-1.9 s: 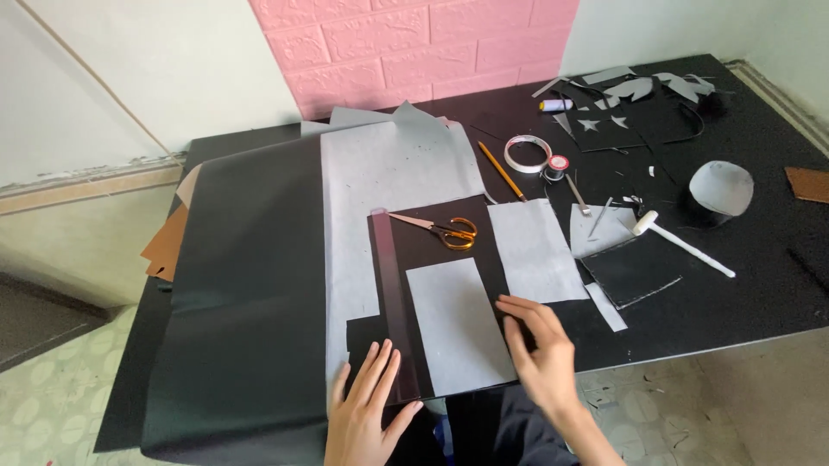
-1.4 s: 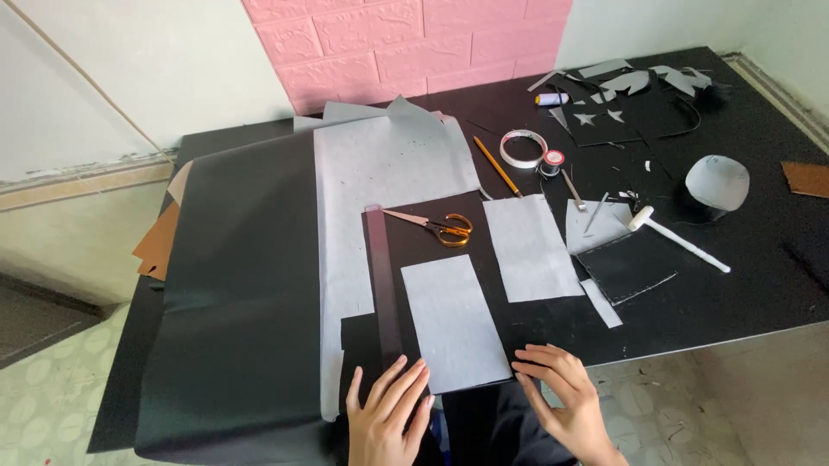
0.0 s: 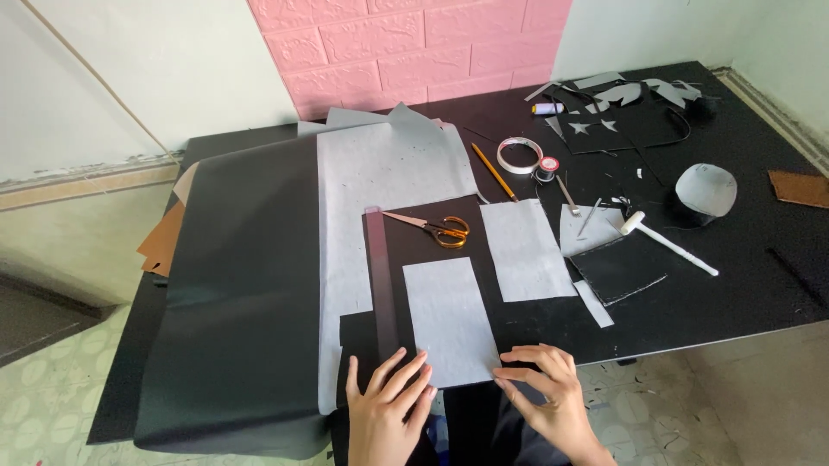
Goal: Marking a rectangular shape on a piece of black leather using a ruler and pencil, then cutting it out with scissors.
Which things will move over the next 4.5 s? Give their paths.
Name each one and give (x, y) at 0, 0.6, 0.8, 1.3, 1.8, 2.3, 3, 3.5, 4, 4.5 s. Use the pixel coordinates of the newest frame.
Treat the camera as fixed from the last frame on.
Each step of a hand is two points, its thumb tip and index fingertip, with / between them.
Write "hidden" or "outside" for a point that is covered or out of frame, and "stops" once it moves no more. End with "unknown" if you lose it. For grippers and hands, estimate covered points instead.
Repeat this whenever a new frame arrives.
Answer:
left hand: (436, 388)/(434, 372) (469, 384)/(475, 371) (457, 388)/(461, 374) (425, 392)/(427, 387) (412, 403)/(415, 393) (428, 395)/(433, 379) (429, 388)/(434, 380) (432, 382)/(434, 379) (429, 381)/(429, 379) (395, 356)/(375, 328)

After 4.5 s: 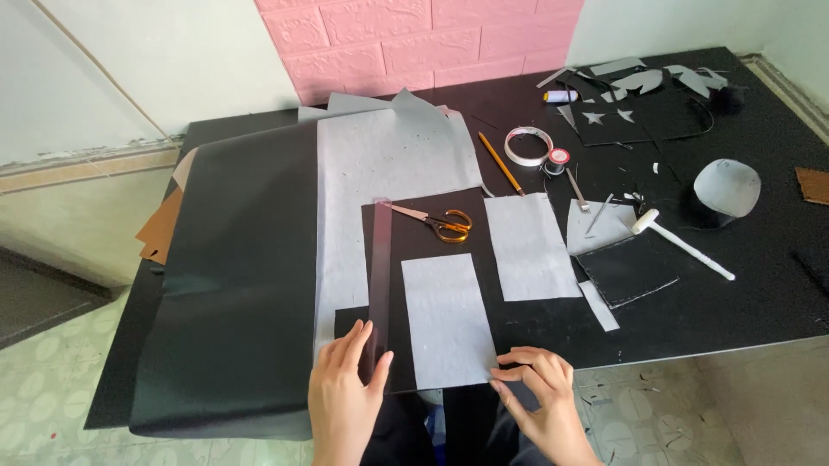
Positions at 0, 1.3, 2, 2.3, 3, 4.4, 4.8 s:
translucent purple ruler: (378, 293) (363, 302) (362, 314) (352, 310) (462, 353) (468, 373) (468, 371)
left hand: (389, 356)/(370, 327) (415, 392)/(424, 366) (364, 420)/(378, 386) (338, 427)/(337, 388) (399, 395)/(418, 357) (410, 392)/(430, 369) (414, 394)/(429, 371)

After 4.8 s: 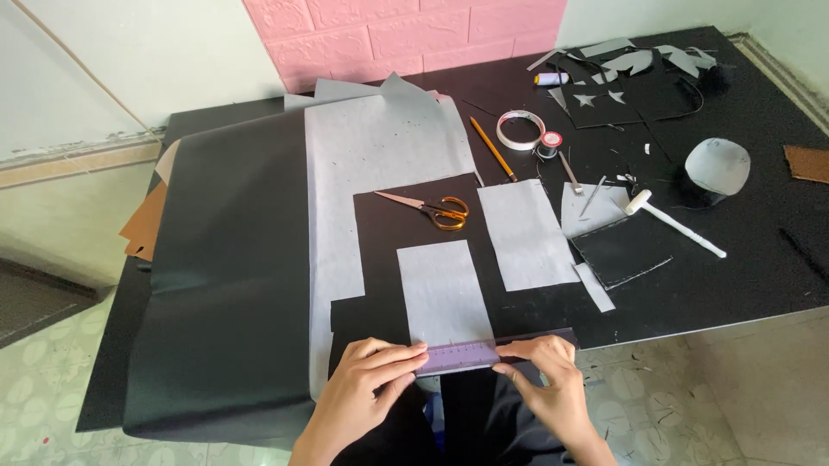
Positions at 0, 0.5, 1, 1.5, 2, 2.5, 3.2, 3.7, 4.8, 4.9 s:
orange pencil: (492, 149) (492, 149) (492, 149) (489, 145) (543, 141) (600, 345) (507, 350) (492, 367) (490, 380) (494, 379)
right hand: (495, 371)/(500, 357) (496, 371)/(500, 361) (496, 294)/(491, 286) (512, 172)/(512, 172) (541, 142)/(544, 144) (651, 290)/(637, 324) (485, 341)/(501, 352) (454, 347)/(449, 362) (454, 359)/(454, 382) (457, 359)/(458, 382)

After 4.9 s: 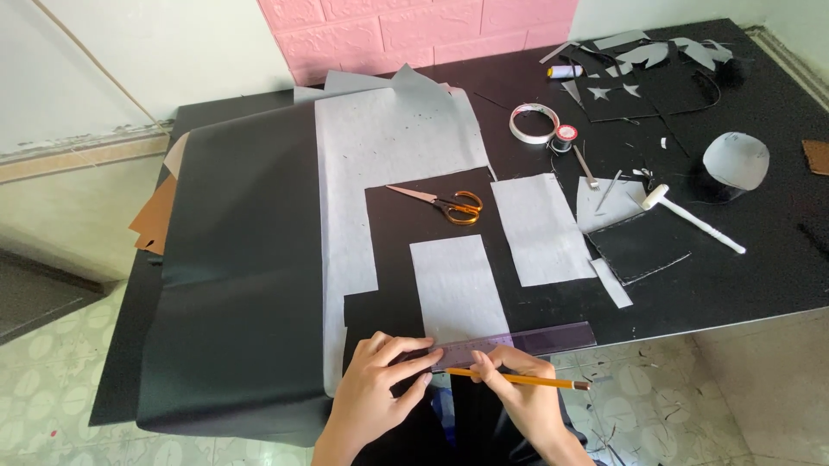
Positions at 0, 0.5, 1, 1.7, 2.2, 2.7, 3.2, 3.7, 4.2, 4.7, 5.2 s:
translucent purple ruler: (490, 347) (491, 348) (489, 350) (487, 350) (488, 350) (492, 350) (484, 352) (477, 331) (247, 295) (272, 305) (334, 305)
orange pencil: (514, 378) (518, 372) (533, 377) (564, 377) (594, 371) (635, 361) (565, 375) (556, 386) (494, 397) (491, 333) (493, 316)
grey-backed rectangular leather piece: (460, 299) (460, 299) (460, 299) (460, 299) (460, 299) (460, 299) (460, 299) (463, 303) (459, 309) (403, 294) (411, 297)
left hand: (429, 373)/(442, 353) (429, 374)/(442, 353) (429, 375)/(442, 355) (430, 376)/(444, 356) (432, 375)/(445, 355) (429, 373)/(441, 352) (432, 377)/(433, 358) (412, 380)/(419, 349) (296, 365)/(296, 340) (302, 370)/(311, 341) (352, 374)/(325, 335)
right hand: (475, 358)/(475, 381) (476, 353)/(481, 378) (490, 353)/(493, 378) (519, 353)/(523, 379) (549, 341)/(551, 377) (597, 323)/(576, 342) (529, 357)/(520, 347) (512, 367)/(507, 360) (468, 371)/(457, 358) (461, 332)/(452, 333) (455, 328)/(475, 311)

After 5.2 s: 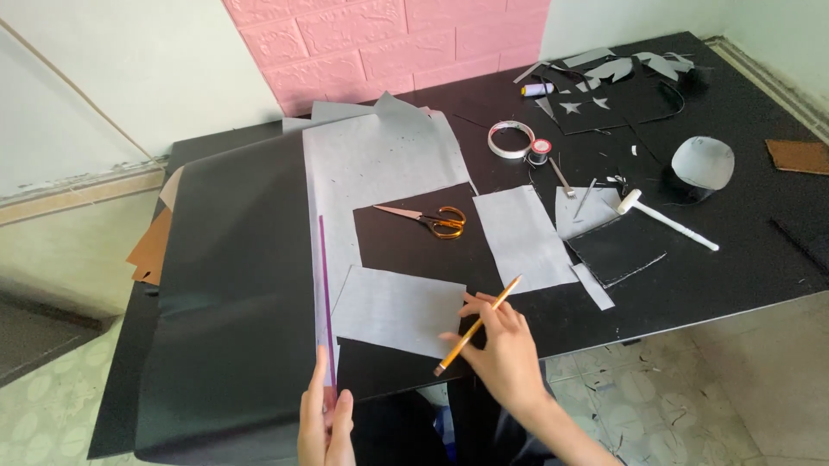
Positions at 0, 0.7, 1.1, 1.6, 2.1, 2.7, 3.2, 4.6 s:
translucent purple ruler: (326, 324) (395, 332) (436, 336) (434, 330) (441, 328) (459, 331) (461, 329) (451, 283)
orange pencil: (478, 325) (555, 305) (569, 311) (570, 311) (512, 363) (509, 366) (522, 370) (493, 341)
left hand: (346, 390)/(319, 354) (431, 394)/(392, 349) (454, 394)/(444, 350) (430, 351)/(421, 317) (449, 332)/(432, 281) (466, 337)/(463, 288) (466, 335)/(457, 282) (440, 323)/(435, 283)
right hand: (445, 340)/(464, 322) (541, 281)/(520, 301) (565, 280)/(527, 290) (565, 282)/(528, 293) (482, 350)/(504, 364) (485, 353)/(500, 369) (496, 355)/(510, 371) (466, 336)/(474, 337)

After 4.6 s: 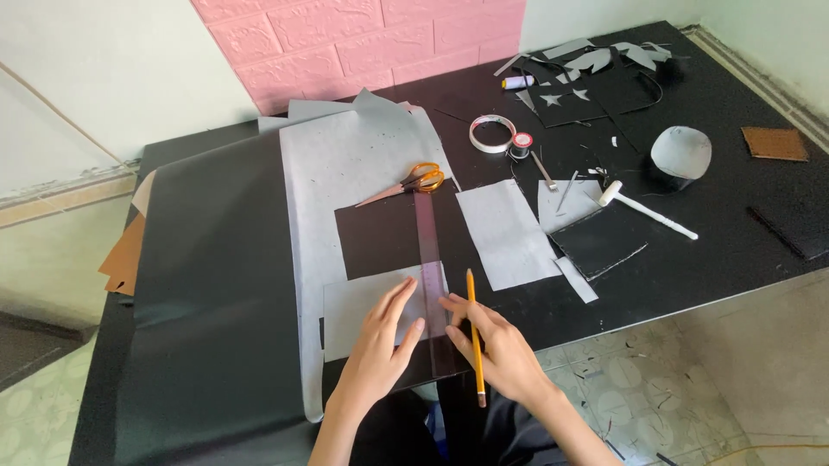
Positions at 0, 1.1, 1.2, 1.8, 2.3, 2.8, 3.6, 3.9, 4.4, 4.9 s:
translucent purple ruler: (433, 280) (437, 283) (437, 283) (436, 276) (425, 287) (428, 279) (420, 271) (418, 253) stops
orange pencil: (475, 337) (486, 335) (517, 301) (559, 277) (540, 277) (531, 281) (425, 186) (439, 154) (510, 264) (507, 266)
grey-backed rectangular leather piece: (386, 309) (395, 344) (395, 343) (397, 323) (398, 347) (398, 348) (391, 338) (388, 305) stops
orange-handled scissors: (405, 186) (405, 186) (405, 186) (405, 186) (405, 186) (405, 186) (391, 168) (395, 153) stops
left hand: (422, 321)/(417, 280) (442, 352)/(436, 307) (441, 349)/(434, 305) (449, 344)/(443, 295) (454, 367)/(434, 309) (446, 358)/(437, 310) (434, 343)/(429, 295) (428, 312)/(422, 268) (437, 317)/(427, 270) (436, 316)/(426, 272)
right hand: (448, 332)/(457, 333) (460, 324)/(460, 322) (499, 288)/(477, 299) (564, 255)/(528, 238) (528, 255)/(495, 250) (514, 257)/(485, 254) (417, 181)/(414, 164) (426, 152)/(422, 149) (500, 245)/(465, 257) (495, 249)/(465, 263)

